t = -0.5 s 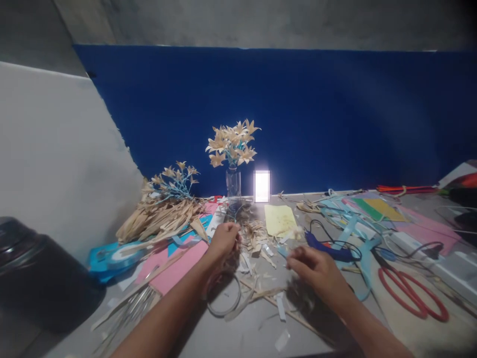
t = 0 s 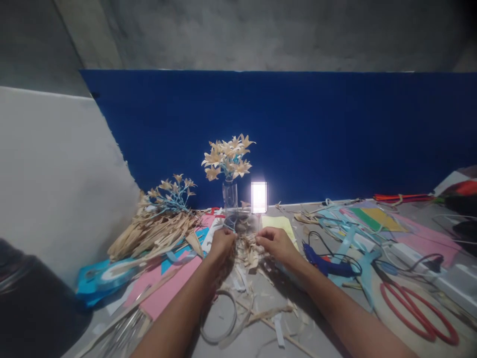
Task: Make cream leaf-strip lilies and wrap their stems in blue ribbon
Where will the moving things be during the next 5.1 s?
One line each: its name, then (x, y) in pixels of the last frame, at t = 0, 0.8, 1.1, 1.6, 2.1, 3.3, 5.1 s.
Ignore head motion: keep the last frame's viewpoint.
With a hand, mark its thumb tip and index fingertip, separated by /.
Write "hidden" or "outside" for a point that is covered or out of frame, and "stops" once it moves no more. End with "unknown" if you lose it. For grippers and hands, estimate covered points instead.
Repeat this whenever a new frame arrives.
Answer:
left hand: (241, 229)/(237, 236) (254, 247)/(250, 255) (255, 245)/(252, 244) (252, 243)/(247, 243) (251, 242)/(250, 242) (247, 242)/(246, 246) unknown
right hand: (256, 239)/(258, 241) (253, 231)/(255, 232) (253, 233)/(254, 235) (251, 238)/(254, 241) (251, 241)/(253, 245) (243, 248)/(248, 252) (285, 271)/(283, 270)

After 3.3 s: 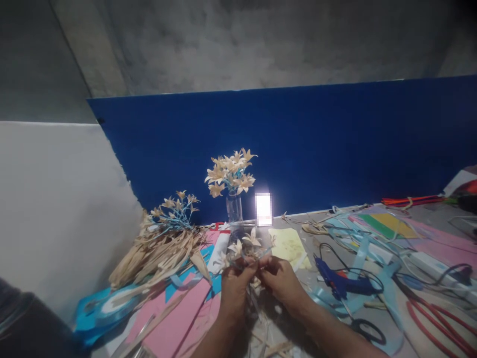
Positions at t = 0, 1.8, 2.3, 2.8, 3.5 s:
light blue ribbon strip: (335, 301) (335, 301) (299, 293) (318, 300) (319, 298)
right hand: (252, 270)/(257, 273) (300, 294)/(297, 294) (339, 314)/(334, 309) (377, 295)/(381, 310) (364, 308)/(366, 315)

